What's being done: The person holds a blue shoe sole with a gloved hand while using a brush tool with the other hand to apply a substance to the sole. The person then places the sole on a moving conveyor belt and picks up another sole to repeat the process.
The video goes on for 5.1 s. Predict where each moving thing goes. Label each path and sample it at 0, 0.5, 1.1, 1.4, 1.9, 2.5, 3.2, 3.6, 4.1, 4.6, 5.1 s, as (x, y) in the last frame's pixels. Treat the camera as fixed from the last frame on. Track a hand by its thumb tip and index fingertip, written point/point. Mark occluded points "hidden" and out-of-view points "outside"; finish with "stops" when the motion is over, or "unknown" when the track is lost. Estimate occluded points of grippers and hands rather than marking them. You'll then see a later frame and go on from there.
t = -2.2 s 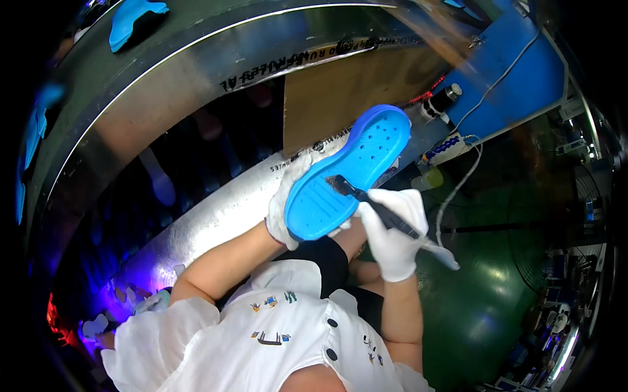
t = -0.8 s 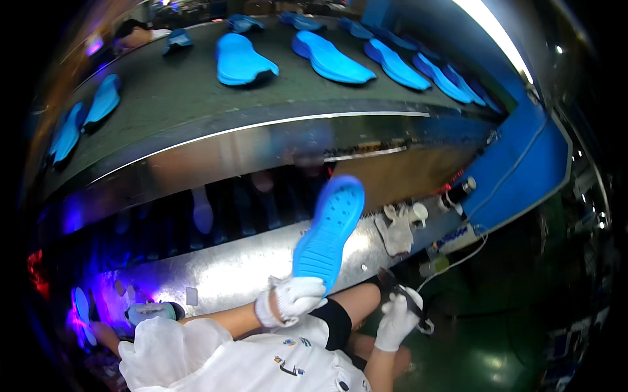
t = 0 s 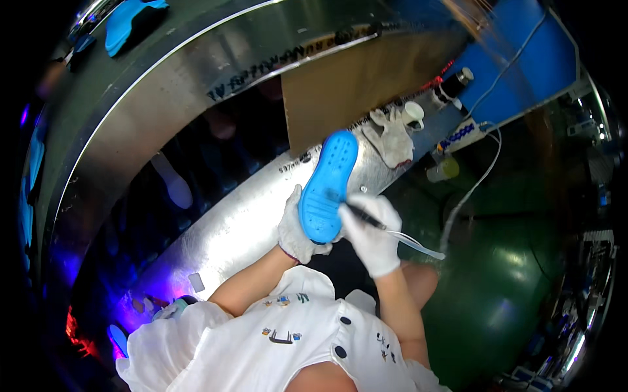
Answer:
black brush with feed tube: (361, 214) (344, 233) (359, 224) (346, 247) (357, 249) (378, 267) (386, 238) (365, 243) (405, 212) (388, 210) (362, 241)
blue shoe sole: (328, 186) (329, 180) (340, 175) (356, 196) (356, 198) (345, 188) (67, 93) stops
blue shoe sole: hidden hidden hidden hidden hidden hidden hidden hidden (319, 180) (317, 179) (331, 173)
left hand: (293, 187)/(331, 199) (288, 186)/(334, 189) (285, 161)/(344, 166) (316, 160)/(355, 177) (328, 204)/(343, 178) (326, 149)/(348, 158) (40, 163)/(72, 107) unknown
right hand: (339, 212)/(346, 202) (336, 227)/(340, 218) (337, 239)/(342, 228) (333, 256)/(331, 243) (347, 262)/(346, 249) (371, 257)/(371, 245) (373, 248)/(382, 230) (357, 247)/(363, 232) (396, 213)/(403, 203) (380, 208)/(383, 201) (349, 226)/(356, 218)

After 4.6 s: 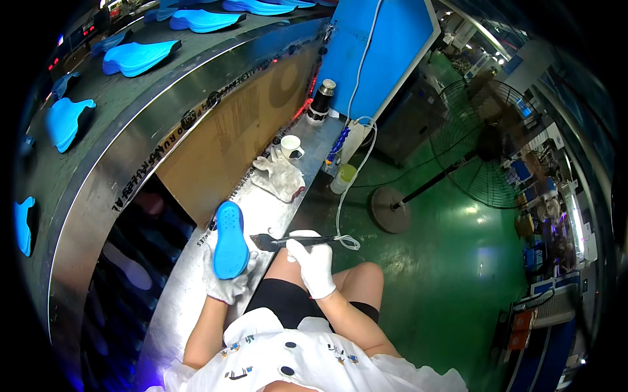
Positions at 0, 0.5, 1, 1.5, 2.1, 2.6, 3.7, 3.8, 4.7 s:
black brush with feed tube: (296, 241) (277, 276) (258, 294) (265, 303) (266, 299) (273, 303) (300, 275) (293, 276) (317, 242)
blue shoe sole: (231, 240) (236, 231) (242, 232) (237, 227) (253, 230) (257, 245) hidden hidden (36, 179)
left hand: (204, 245)/(241, 245) (211, 246)/(248, 231) (209, 253)/(252, 237) (205, 240)/(253, 231) (202, 221)/(248, 219) (229, 248)/(243, 230) unknown
right hand: (289, 243)/(290, 236) (262, 269)/(263, 261) (255, 286)/(253, 277) (256, 293)/(255, 283) (257, 305)/(254, 293) (265, 302)/(258, 290) (293, 291)/(296, 269) (287, 292)/(289, 271) (311, 245)/(313, 234)

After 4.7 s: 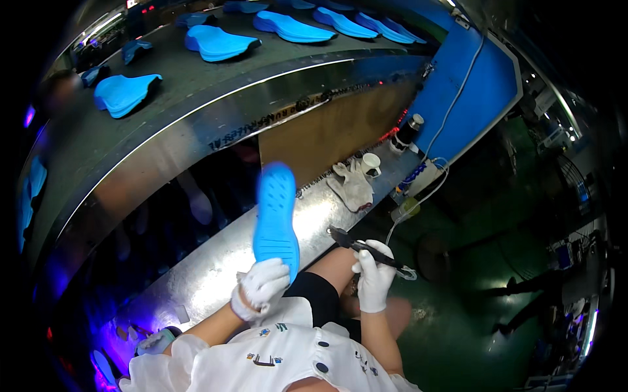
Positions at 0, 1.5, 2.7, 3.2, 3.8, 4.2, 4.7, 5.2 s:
black brush with feed tube: (367, 251) (303, 266) (329, 254) (344, 253) (328, 282) (339, 244) (360, 288) (349, 264)
blue shoe sole: (276, 223) (305, 221) (322, 231) (315, 230) (320, 225) (322, 217) (225, 190) (77, 137)
left hand: (276, 291)/(283, 281) (264, 235)/(309, 233) (299, 225)/(317, 217) (295, 218)/(309, 207) (293, 197)/(312, 200) (278, 185)/(322, 201) (153, 204)/(232, 176) (285, 75)/(248, 57)
right hand: (362, 252)/(366, 243) (304, 254)/(306, 246) (315, 269)/(317, 255) (329, 264)/(330, 251) (316, 277)/(313, 263) (333, 254)/(334, 242) (336, 303)/(349, 276) (341, 272)/(350, 256)

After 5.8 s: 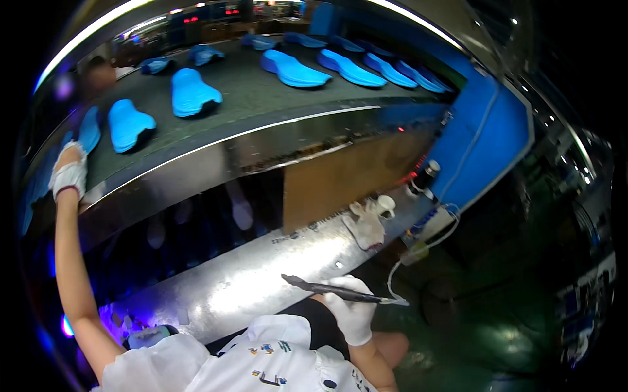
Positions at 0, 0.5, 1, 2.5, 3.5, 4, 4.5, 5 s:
black brush with feed tube: (332, 290) (372, 278) (339, 258) (328, 283) (343, 287) (351, 268) (363, 297) (347, 293)
blue shoe sole: (88, 130) (250, 207) (305, 255) (329, 248) (337, 262) (338, 245) (141, 77) (178, 107)
left hand: (79, 147)/(78, 146) (242, 286)/(243, 281) (282, 255)/(299, 258) (295, 230)/(329, 242) (321, 228)/(330, 242) (299, 224)/(334, 236) (103, 91)/(159, 74) (77, 157)/(76, 146)
right hand: (326, 295)/(333, 282) (364, 279)/(371, 271) (331, 258)/(334, 258) (315, 294)/(319, 284) (332, 294)/(334, 281) (337, 275)/(340, 265) (352, 307)/(366, 289) (346, 296)/(352, 284)

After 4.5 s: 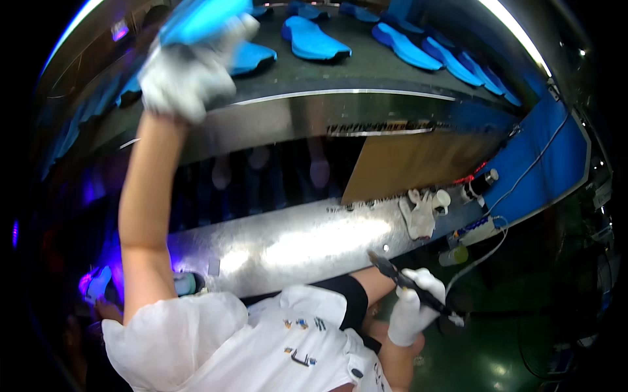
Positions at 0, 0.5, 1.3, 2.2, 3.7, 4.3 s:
black brush with feed tube: (410, 284) (392, 276) (396, 259) (404, 257) (363, 287) (380, 281)
blue shoe sole: (204, 18) (266, 45) stops
blue shoe sole: hidden (123, 78) (336, 232) (363, 243) (373, 254) (374, 244)
left hand: (158, 26)/(228, 16) (115, 100)/(115, 90) (318, 220)/(339, 232) (330, 227)/(370, 244) (366, 216)/(374, 224) (372, 223)/(382, 222)
right hand: (398, 293)/(414, 277) (391, 279)/(398, 269) (396, 257)/(398, 253) (384, 250)/(392, 244) (351, 286)/(355, 275) (365, 283)/(369, 272)

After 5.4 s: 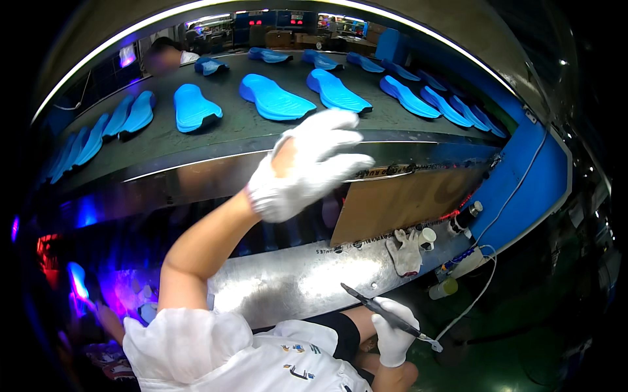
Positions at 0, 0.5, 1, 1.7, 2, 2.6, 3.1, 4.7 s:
black brush with feed tube: (383, 312) (373, 312) (396, 305) (386, 301) (376, 282) (368, 294) (369, 301) (376, 319)
blue shoe sole: (138, 112) (133, 110) (207, 153) (340, 262) (359, 270) (361, 265) (368, 261) (366, 270)
left hand: (348, 159)/(343, 131) (145, 126)/(140, 121) (206, 235)/(209, 219) (322, 253)/(344, 278) (331, 266)/(363, 285) (321, 262)/(365, 278) (325, 249)/(369, 270) (355, 273)/(371, 261)
right hand: (367, 317)/(380, 305) (365, 314)/(377, 304) (393, 307)/(399, 301) (381, 300)/(384, 296) (368, 278)/(375, 275) (358, 293)/(365, 288) (351, 306)/(361, 298) (371, 319)/(373, 309)

